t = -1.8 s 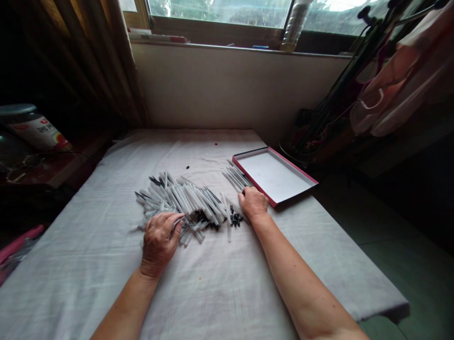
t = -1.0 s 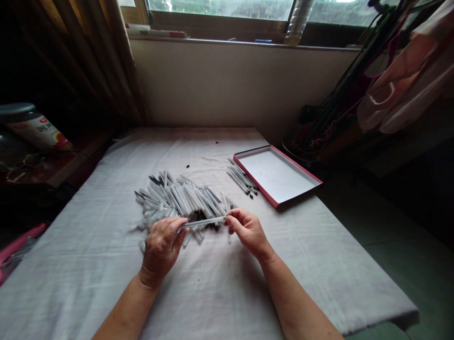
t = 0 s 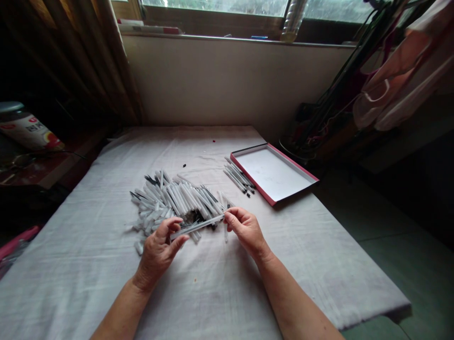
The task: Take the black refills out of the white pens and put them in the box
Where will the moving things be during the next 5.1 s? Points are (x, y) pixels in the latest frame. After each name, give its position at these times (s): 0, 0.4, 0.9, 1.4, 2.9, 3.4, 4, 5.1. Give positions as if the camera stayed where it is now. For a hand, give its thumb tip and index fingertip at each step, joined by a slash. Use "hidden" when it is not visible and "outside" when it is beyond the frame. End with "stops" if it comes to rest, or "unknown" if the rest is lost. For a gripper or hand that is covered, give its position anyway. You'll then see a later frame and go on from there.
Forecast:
white pen: (201, 225) (201, 224) (202, 225) (201, 223) (188, 215) (200, 222) (205, 234) (232, 205)
bunch of black refills: (175, 235) (174, 235) (178, 234) hidden (161, 233) (174, 236) hidden (151, 224)
small black pen end cap: hidden hidden (223, 214) (238, 206) hidden (239, 203) stops
left hand: (184, 233)/(180, 227) (184, 232)/(181, 227) (188, 234)/(186, 232) (187, 232)/(185, 250) (175, 228)/(172, 232) (185, 234)/(185, 233) (192, 242)/(185, 255) (159, 219)/(161, 213)
right hand: (223, 214)/(224, 217) (223, 213)/(224, 217) (224, 216)/(223, 214) (239, 209)/(236, 206) (229, 207)/(227, 207) (224, 212)/(219, 222) (219, 222)/(221, 237) (247, 192)/(245, 188)

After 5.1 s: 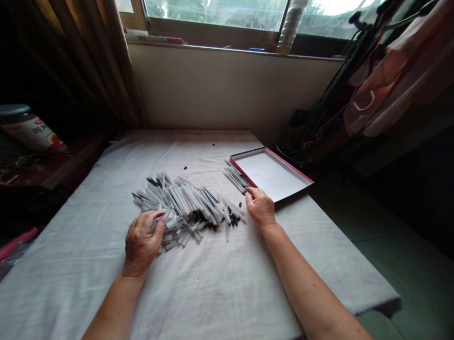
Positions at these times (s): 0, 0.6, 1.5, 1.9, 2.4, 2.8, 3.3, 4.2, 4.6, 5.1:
white pen: hidden (237, 175) (205, 224) (207, 223) (206, 223) (206, 223) (205, 225) (206, 225) (212, 225) (214, 219)
bunch of black refills: (155, 224) (157, 224) (173, 232) (180, 235) (176, 233) (178, 232) (178, 235) hidden hidden hidden
left hand: (163, 219)/(164, 213) (164, 220)/(167, 214) (188, 233)/(187, 234) (188, 234)/(186, 229) (184, 230)/(182, 231) (187, 232)/(185, 227) (188, 234)/(187, 236) (192, 235)/(192, 239) (193, 237)/(195, 242) (189, 234)/(188, 237)
right hand: (247, 194)/(245, 190) (246, 186)/(245, 186) (224, 217)/(220, 215) (227, 212)/(226, 217) (225, 215)/(223, 216) (226, 214)/(225, 218) (225, 216)/(224, 217) (236, 212)/(233, 209) (229, 215)/(226, 219) (242, 204)/(241, 205)

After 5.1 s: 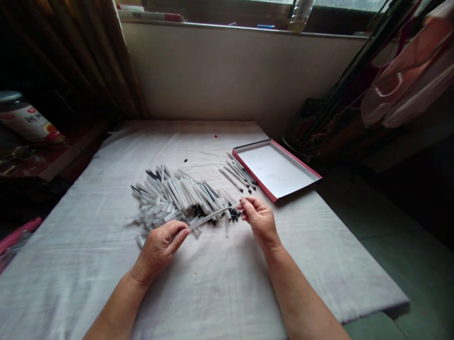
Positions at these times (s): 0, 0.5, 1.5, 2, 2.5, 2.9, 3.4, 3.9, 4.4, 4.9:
white pen: (213, 214) (192, 211) (208, 225) (217, 192) (223, 193) hidden hidden hidden hidden hidden
white pen: (231, 179) (231, 179) (231, 179) (231, 179) (231, 179) (230, 180) (202, 208) (203, 215) stops
bunch of black refills: hidden (168, 227) (161, 221) (157, 218) (157, 218) (156, 219) hidden hidden hidden hidden
left hand: (186, 230)/(186, 232) (180, 223)/(175, 221) (192, 233)/(189, 239) (168, 214)/(167, 210) (162, 214)/(165, 209) (163, 214)/(166, 210) (179, 224)/(177, 210) (179, 224)/(180, 225) (182, 224)/(182, 216) (183, 224)/(181, 217)
right hand: (243, 199)/(242, 201) (235, 205)/(233, 204) (223, 216)/(225, 230) (225, 196)/(223, 196) (230, 189)/(227, 189) (243, 189)/(242, 189) (231, 202)/(229, 211) (230, 205)/(226, 207) (230, 204)/(228, 214) (230, 205)/(228, 213)

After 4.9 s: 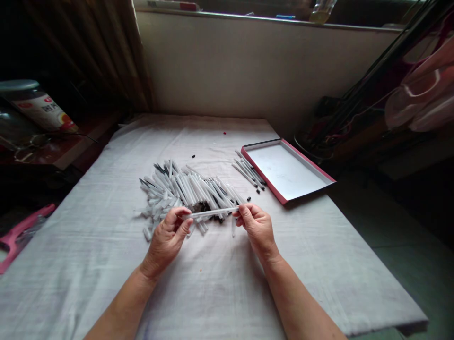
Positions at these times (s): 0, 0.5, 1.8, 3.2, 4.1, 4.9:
white pen: (212, 212) (211, 212) (212, 217) (209, 213) (238, 187) hidden
left hand: (190, 220)/(188, 213) (187, 219)/(184, 213) (186, 215)/(179, 239) (182, 217)/(179, 232) (174, 209)/(173, 217) (181, 214)/(184, 207)
right hand: (239, 205)/(236, 213) (238, 206)/(234, 211) (253, 203)/(249, 202) (246, 206)/(239, 212) (253, 195)/(249, 191) (255, 186)/(255, 185)

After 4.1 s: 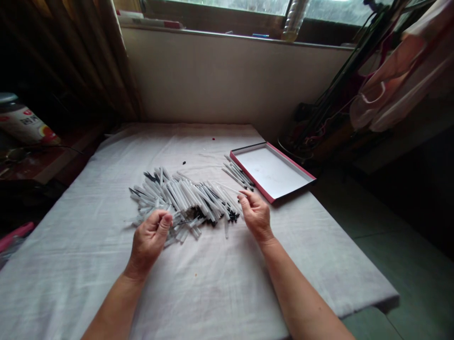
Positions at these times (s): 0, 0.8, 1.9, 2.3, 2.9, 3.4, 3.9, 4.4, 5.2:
white pen: hidden (236, 177) (211, 222) stops
bunch of black refills: hidden (170, 222) (174, 235) (175, 241) hidden hidden hidden hidden hidden
left hand: (167, 215)/(166, 223) (174, 220)/(177, 213) (191, 234)/(193, 229) (190, 235)/(191, 241) (191, 236)/(194, 232) (191, 237)/(193, 235) (191, 237)/(192, 234) (192, 236)/(194, 234) (193, 234)/(191, 231)
right hand: (243, 196)/(240, 193) (246, 188)/(246, 187) (231, 210)/(229, 217) (227, 214)/(225, 212) (230, 213)/(228, 219) (229, 214)/(225, 214) (229, 215)/(226, 212) (228, 214)/(225, 211) (232, 215)/(228, 212)

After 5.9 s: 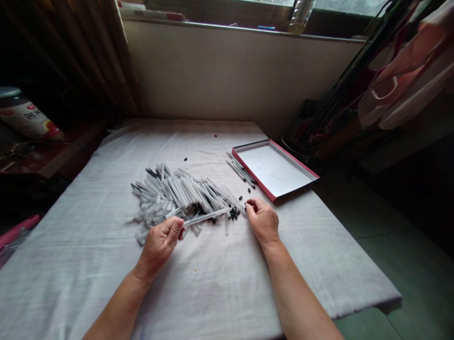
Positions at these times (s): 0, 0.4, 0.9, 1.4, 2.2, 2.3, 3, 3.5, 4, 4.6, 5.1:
white pen: (206, 217) (206, 219) (209, 220) (211, 213) (189, 198) (193, 201) (207, 220) (227, 190) hidden hidden hidden
white pen: hidden hidden hidden hidden hidden hidden hidden (235, 169) (235, 169) (233, 167) (199, 210)
left hand: (182, 221)/(180, 239) (183, 222)/(180, 238) (185, 223)/(180, 239) (186, 223)/(187, 215) (167, 213)/(166, 210) (171, 215)/(170, 211) (186, 227)/(188, 226) (175, 220)/(177, 211) (176, 220)/(180, 212) (175, 221)/(180, 212) (175, 222)/(175, 210)
right hand: (247, 205)/(245, 203) (249, 204)/(245, 201) (234, 209)/(232, 210) (238, 203)/(236, 206) (235, 202)/(234, 203) (234, 204)/(232, 204) (228, 210)/(227, 221) (234, 193)/(231, 191) (244, 181)/(243, 179) (246, 176)/(245, 175) (223, 210)/(221, 212)

